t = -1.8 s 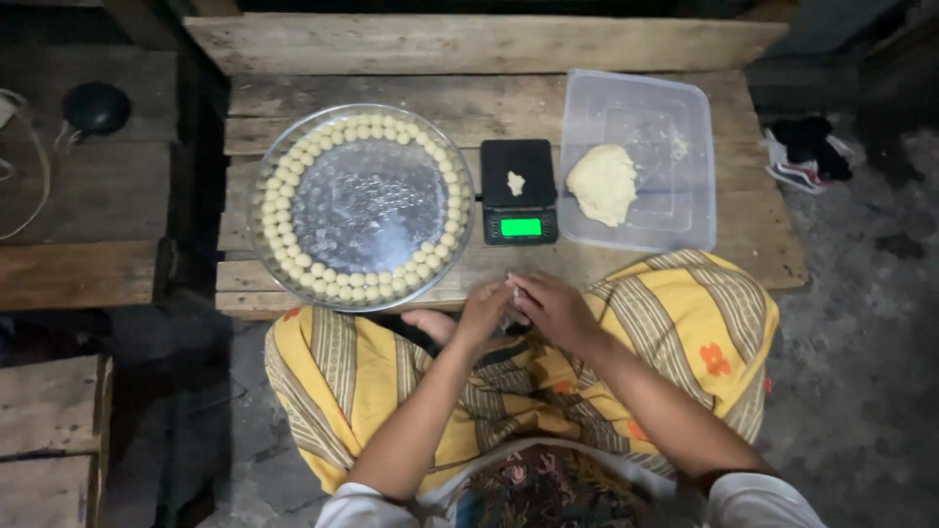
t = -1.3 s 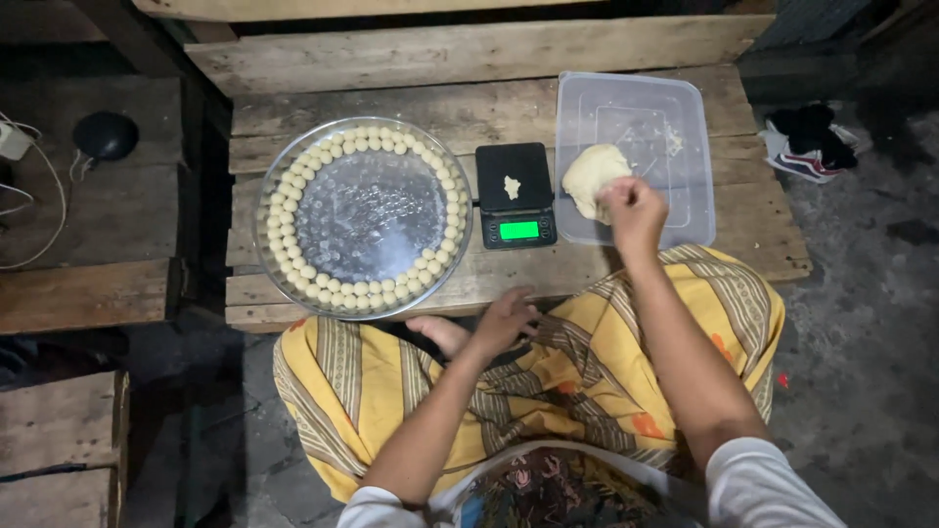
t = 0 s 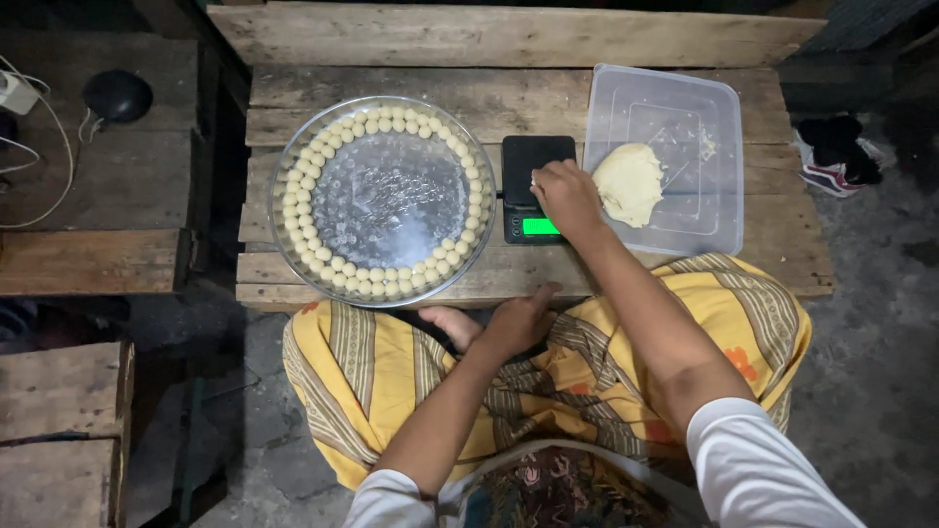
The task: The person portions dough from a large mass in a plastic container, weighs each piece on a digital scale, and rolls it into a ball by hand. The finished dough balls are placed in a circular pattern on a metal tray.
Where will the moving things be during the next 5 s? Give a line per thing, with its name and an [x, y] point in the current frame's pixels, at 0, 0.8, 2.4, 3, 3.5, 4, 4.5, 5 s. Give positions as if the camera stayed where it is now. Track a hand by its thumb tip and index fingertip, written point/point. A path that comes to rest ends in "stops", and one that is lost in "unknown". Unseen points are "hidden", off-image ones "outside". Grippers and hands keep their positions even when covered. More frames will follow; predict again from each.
small dough piece: [534, 183] hidden hidden [601, 406] [552, 374] [522, 354] [529, 340] [526, 341]
left hand: [551, 317]/[556, 290] [558, 296]/[562, 281] [530, 337]/[602, 339] [573, 450]/[590, 372] [540, 342]/[557, 337] [484, 300]/[514, 292] [525, 331]/[532, 322] [526, 336]/[529, 326]
right hand: [534, 187]/[535, 182] [548, 331]/[569, 287] [588, 423]/[633, 350] [572, 391]/[618, 356] [572, 404]/[583, 325] [511, 370]/[512, 338] [519, 353]/[520, 331] [522, 346]/[518, 324]

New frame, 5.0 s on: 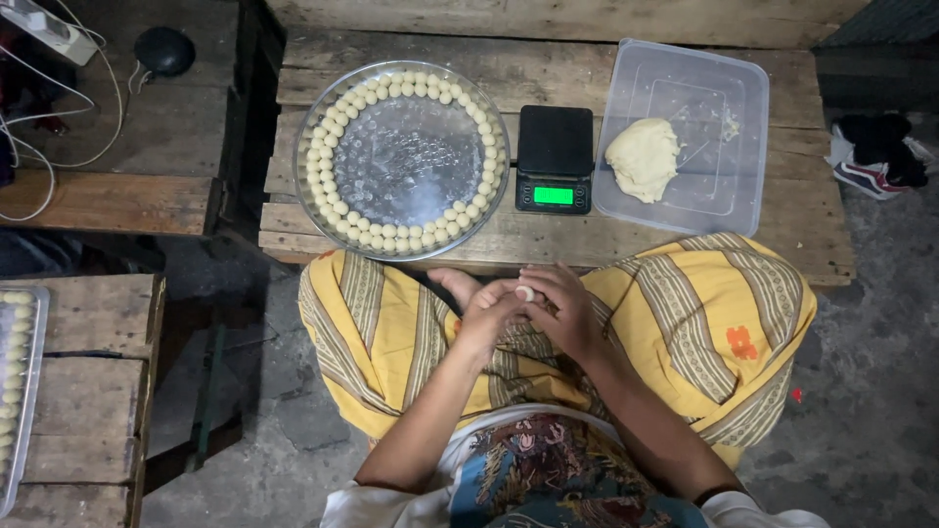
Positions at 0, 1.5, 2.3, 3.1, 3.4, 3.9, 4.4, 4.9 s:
small dough piece: [524, 293] hidden hidden hidden [444, 174] hidden hidden hidden
left hand: [525, 291]/[529, 283] [544, 289]/[581, 275] [501, 306]/[536, 277] [498, 247]/[486, 237] [460, 173]/[454, 172] [474, 183]/[473, 194] [525, 208]/[518, 179] [639, 207]/[652, 157]
right hand: [521, 302]/[518, 279] [544, 400]/[551, 288] [512, 360]/[553, 287] [591, 291]/[631, 236] [584, 272]/[615, 232] [605, 266]/[631, 229] [679, 172]/[698, 152] [651, 144]/[665, 122]

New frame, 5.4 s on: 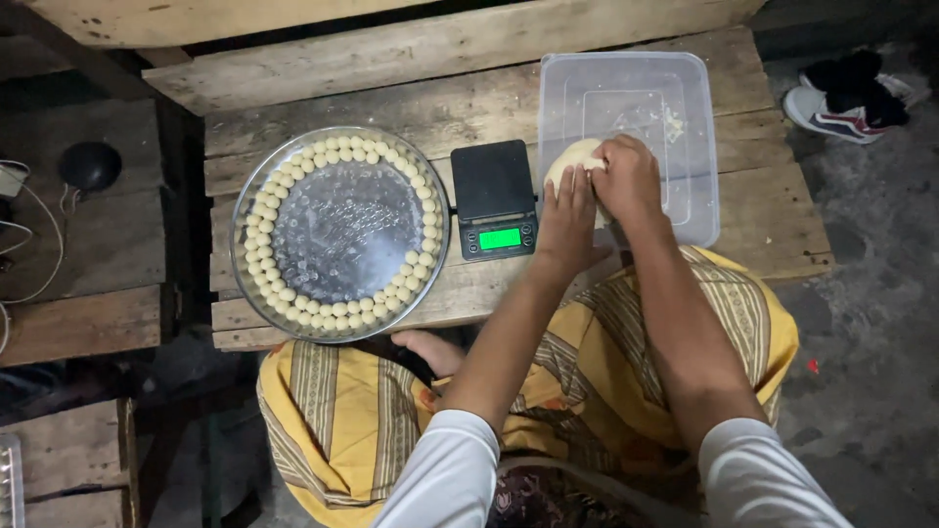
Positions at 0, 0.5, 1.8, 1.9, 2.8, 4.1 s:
small dough piece: [594, 164] [591, 218] [491, 190] [491, 190] [491, 190] [482, 290]
left hand: [612, 253]/[590, 180] [611, 255]/[588, 197] [528, 374]/[515, 354] [529, 372]/[511, 360] [529, 372]/[510, 356] [478, 281]/[491, 284]
right hand: [594, 167]/[598, 160] [597, 224]/[598, 206] [601, 195]/[606, 183] [617, 196]/[625, 186] [518, 201]/[511, 181] [575, 268]/[587, 255]

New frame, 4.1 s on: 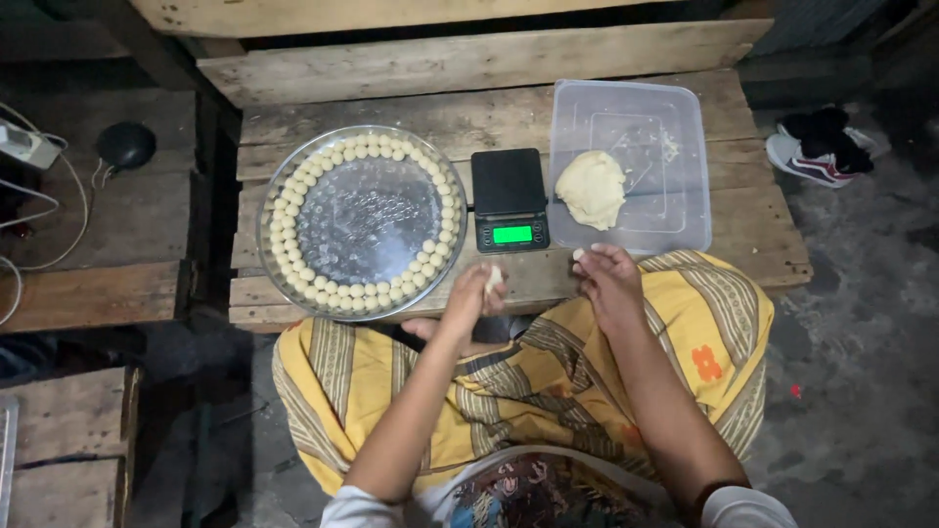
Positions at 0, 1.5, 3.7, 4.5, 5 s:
small dough piece: [493, 279] [522, 186] [581, 454] hidden hidden
left hand: [491, 266]/[503, 272] [537, 376]/[528, 346] [561, 423]/[607, 364] [564, 424]/[599, 358] [557, 390]/[546, 333]
right hand: [582, 260]/[592, 249] [585, 200]/[585, 200] [628, 522]/[654, 384] [593, 524]/[622, 399] [552, 511]/[574, 409]

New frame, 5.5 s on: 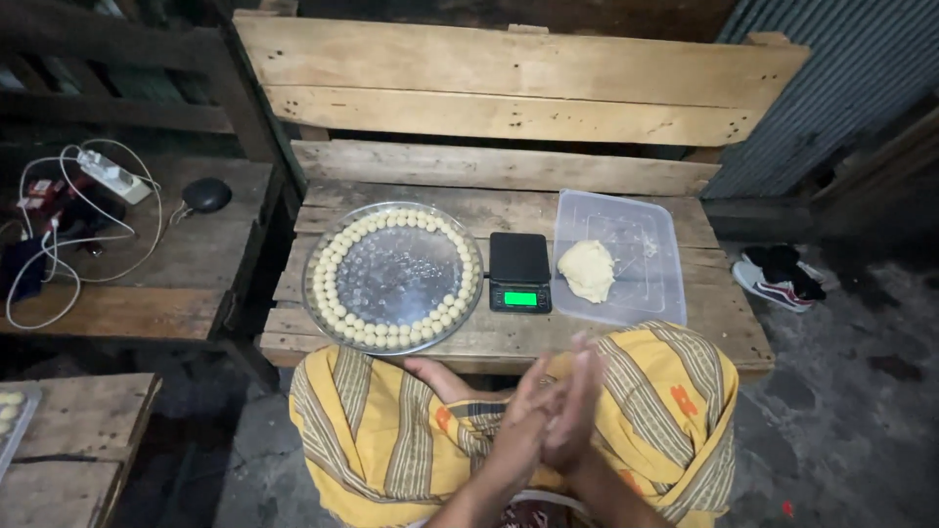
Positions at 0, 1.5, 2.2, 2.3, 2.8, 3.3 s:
left hand: [552, 387]/[550, 354] [441, 301]/[445, 312] [460, 282]/[453, 289] [459, 283]/[454, 290] [497, 326]/[497, 306] [528, 396]/[522, 358]
right hand: [562, 418]/[594, 352] [571, 365]/[584, 325] [558, 354]/[562, 330] [558, 353]/[561, 330] [532, 358]/[518, 367] [515, 371]/[529, 394]

